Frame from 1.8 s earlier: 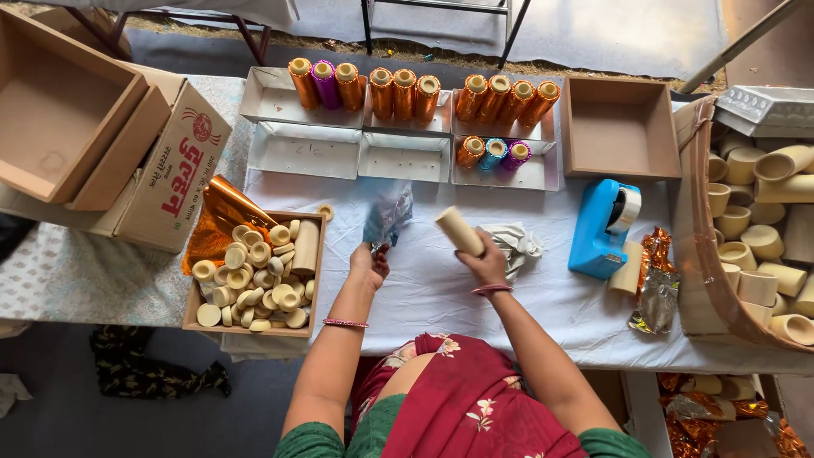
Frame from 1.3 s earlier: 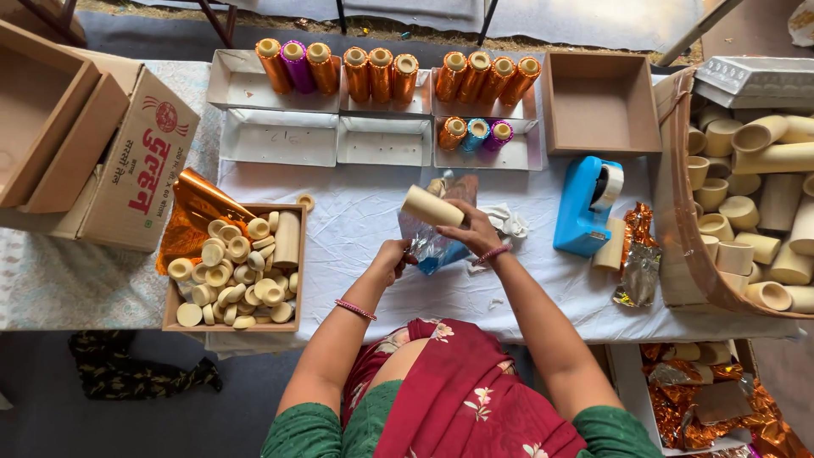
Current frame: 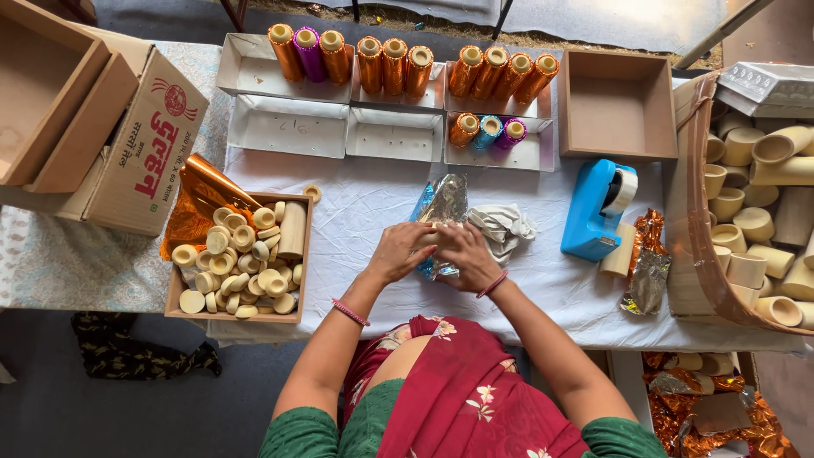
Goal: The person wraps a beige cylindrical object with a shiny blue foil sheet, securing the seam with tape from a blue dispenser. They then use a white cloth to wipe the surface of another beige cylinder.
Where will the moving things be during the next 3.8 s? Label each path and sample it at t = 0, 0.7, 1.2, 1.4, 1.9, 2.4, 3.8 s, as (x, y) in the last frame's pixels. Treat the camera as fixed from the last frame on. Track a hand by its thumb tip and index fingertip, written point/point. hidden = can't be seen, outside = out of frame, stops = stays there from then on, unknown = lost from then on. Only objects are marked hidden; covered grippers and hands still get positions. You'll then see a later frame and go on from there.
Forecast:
shiny blue foil sheet: (441, 210) (436, 216) (432, 233) (431, 233) (432, 224) (429, 213) (422, 211)
left hand: (431, 248)/(431, 230) (424, 247)/(434, 227) (400, 268)/(410, 211) (407, 268)/(403, 219) (427, 272)/(430, 229) (432, 279)/(429, 248) (427, 250)/(424, 240)
right hand: (437, 281)/(437, 258) (419, 300)/(414, 294) (456, 237)/(443, 218) (454, 247)/(442, 226) (448, 298)/(451, 274) (456, 250)/(457, 244) (441, 251)/(425, 218)

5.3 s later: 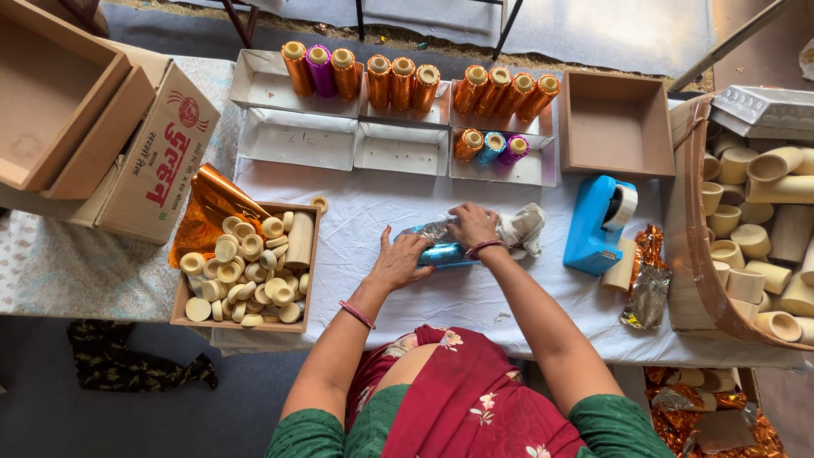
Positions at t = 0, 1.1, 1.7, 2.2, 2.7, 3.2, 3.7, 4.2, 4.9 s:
right hand: (448, 228)/(450, 212) (446, 225)/(444, 222) (444, 223)/(445, 219) (449, 229)/(441, 223) (438, 219)/(446, 218) (477, 209)/(487, 210) (478, 240)/(479, 230) (439, 228)/(441, 210) (450, 258)/(441, 234)

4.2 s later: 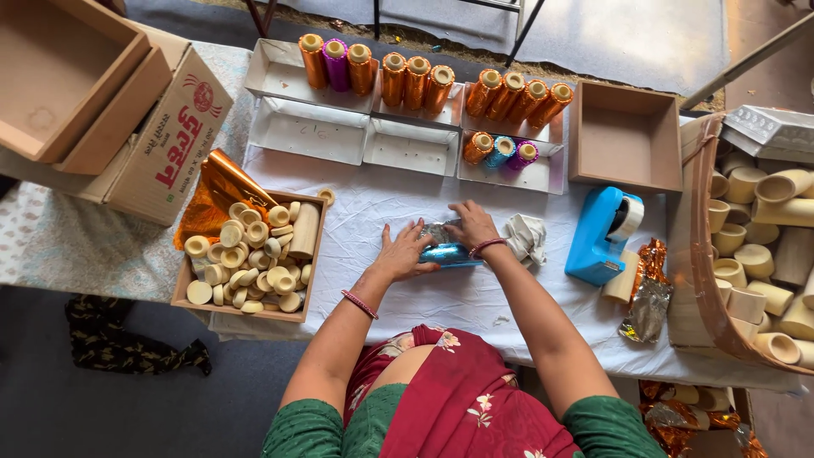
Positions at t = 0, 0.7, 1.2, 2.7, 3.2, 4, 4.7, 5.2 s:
left hand: (436, 271)/(436, 244) (438, 266)/(434, 255) (435, 258)/(428, 222) (437, 267)/(443, 251) (437, 265)/(442, 247) (437, 265)/(441, 247) (437, 267)/(440, 256) (433, 263)/(437, 244)
right hand: (446, 225)/(448, 207) (455, 255)/(447, 232) (456, 257)/(448, 252) (615, 252)/(615, 254) (609, 268)/(610, 268) (605, 272)/(623, 274) (469, 268)/(472, 237) (447, 264)/(455, 236)

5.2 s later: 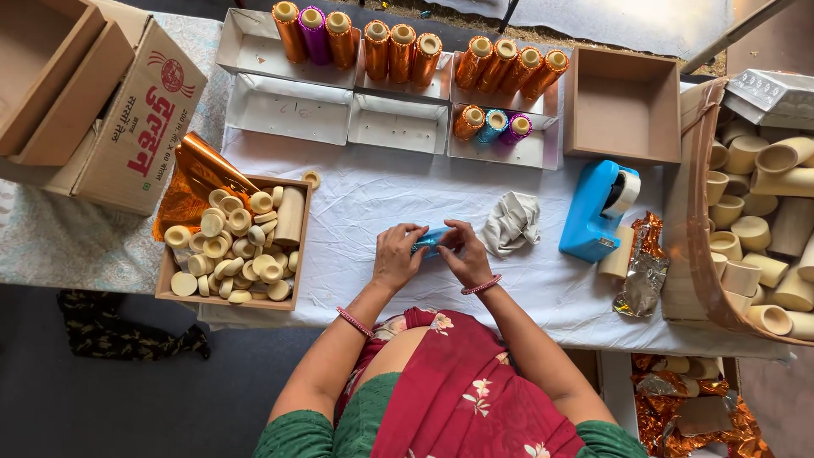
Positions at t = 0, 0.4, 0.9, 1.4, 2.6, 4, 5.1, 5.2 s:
shiny blue foil sheet: (431, 240) (431, 239) (431, 233) (427, 235) (429, 229) stops
left hand: (425, 249)/(427, 230) (424, 247)/(432, 224) (421, 244)/(422, 227) (419, 234)/(423, 230) (422, 236)/(425, 232) (427, 224)/(422, 225) stops
right hand: (439, 249)/(446, 221) (436, 246)/(436, 189) (444, 235)/(442, 180) (446, 231)/(427, 182) (435, 228)/(450, 190) (432, 228)/(431, 223) stops

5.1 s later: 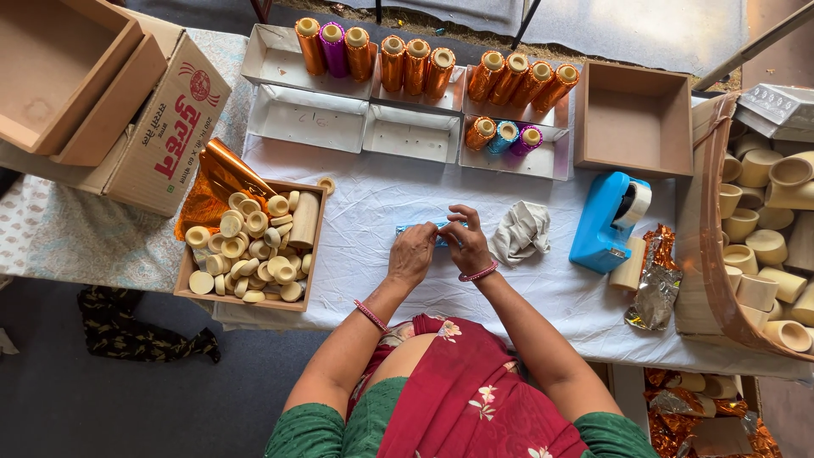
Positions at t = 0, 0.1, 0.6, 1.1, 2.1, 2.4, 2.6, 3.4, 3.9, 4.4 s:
left hand: (436, 234)/(433, 233) (436, 233)/(433, 233) (433, 229)/(429, 230) (439, 249)/(433, 219) (431, 241)/(409, 191) (429, 234)/(415, 190) (428, 230)/(419, 189) (432, 241)/(426, 198) stops
right hand: (441, 235)/(442, 231) (441, 234)/(441, 231) (446, 247)/(442, 247) (453, 245)/(458, 201) (457, 241)/(454, 191) (455, 236)/(440, 194) (453, 228)/(441, 192) (449, 237)/(443, 232) (438, 234)/(441, 217) (442, 245)/(438, 203)

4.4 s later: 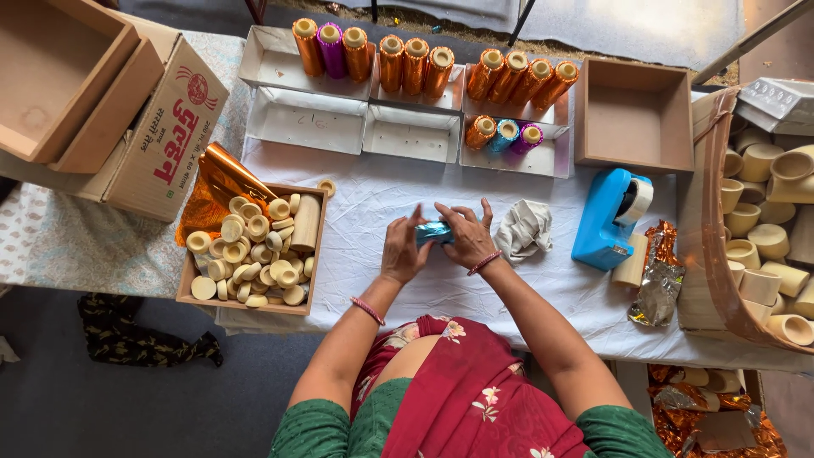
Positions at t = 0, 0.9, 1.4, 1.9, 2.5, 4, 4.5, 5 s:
left hand: (433, 244)/(427, 205) (448, 243)/(415, 195) (438, 236)/(411, 191) (438, 226)/(405, 186) (447, 234)/(411, 188) (440, 232)/(418, 184) (438, 233)/(433, 202) (438, 244)/(437, 212)
right hand: (442, 247)/(437, 205) (455, 241)/(471, 204) (449, 231)/(461, 207) (455, 224)/(455, 210) (445, 219)/(447, 215) (445, 225)/(441, 220) (451, 246)/(444, 229) (448, 243)/(447, 233)

